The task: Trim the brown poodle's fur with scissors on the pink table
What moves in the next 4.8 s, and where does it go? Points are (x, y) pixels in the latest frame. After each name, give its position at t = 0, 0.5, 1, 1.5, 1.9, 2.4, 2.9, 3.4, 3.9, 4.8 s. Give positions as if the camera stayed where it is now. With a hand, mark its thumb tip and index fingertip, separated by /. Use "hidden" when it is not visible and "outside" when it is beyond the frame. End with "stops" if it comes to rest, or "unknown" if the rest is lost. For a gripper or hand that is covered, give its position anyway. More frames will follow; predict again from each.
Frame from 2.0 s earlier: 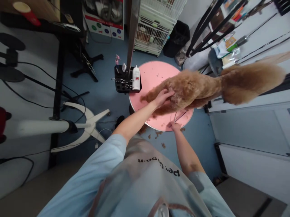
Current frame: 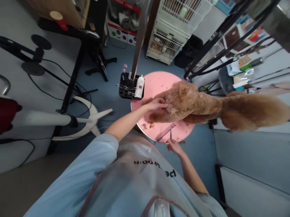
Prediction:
silver grooming scissors: (171, 134) (166, 125) (165, 126) (165, 127) (159, 124) (158, 127) (156, 129) (152, 128) (155, 123) (148, 129)
right hand: (166, 138)/(166, 143) (170, 131)/(162, 130) (168, 132)/(161, 129) (167, 129)/(161, 127) (163, 126)/(157, 128) (162, 132)/(156, 130) (159, 135)/(154, 132) (155, 135)/(150, 132) (156, 127)/(153, 126) (148, 135)/(147, 132)

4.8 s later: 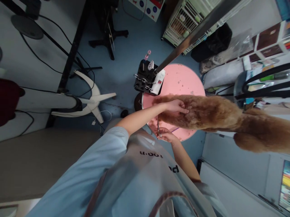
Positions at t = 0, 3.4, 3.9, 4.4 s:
silver grooming scissors: (158, 128) (173, 138) (161, 143) (163, 139)
purple grooming comb: (171, 132) (167, 142) (164, 141) (164, 141)
left hand: (191, 113)/(182, 110) (188, 127)/(179, 125) (186, 129)/(183, 124) unknown
right hand: (158, 135)/(156, 131) (169, 141)/(167, 145) (162, 152)/(162, 148) (163, 145)/(162, 141)

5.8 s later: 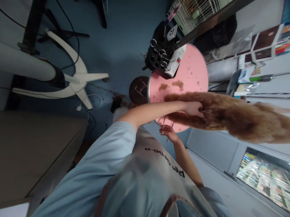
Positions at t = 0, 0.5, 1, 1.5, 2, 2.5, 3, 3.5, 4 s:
silver grooming scissors: (163, 126) (177, 126) (181, 121) (183, 120) (182, 120) (176, 121) (167, 121) (161, 124) (171, 128)
left hand: (201, 117)/(199, 115) (207, 115)/(203, 114) (209, 115)/(209, 113) (206, 116)/(204, 115) (206, 116)/(202, 116) (206, 117)/(202, 116) (205, 117)/(203, 115) stops
right hand: (161, 132)/(161, 127) (173, 133)/(171, 125) (175, 125)/(175, 120) (179, 122)/(178, 119) (182, 124)/(180, 120) (176, 123)/(173, 119) (170, 121)/(168, 121) (160, 129)/(159, 125) (174, 140)/(168, 134)

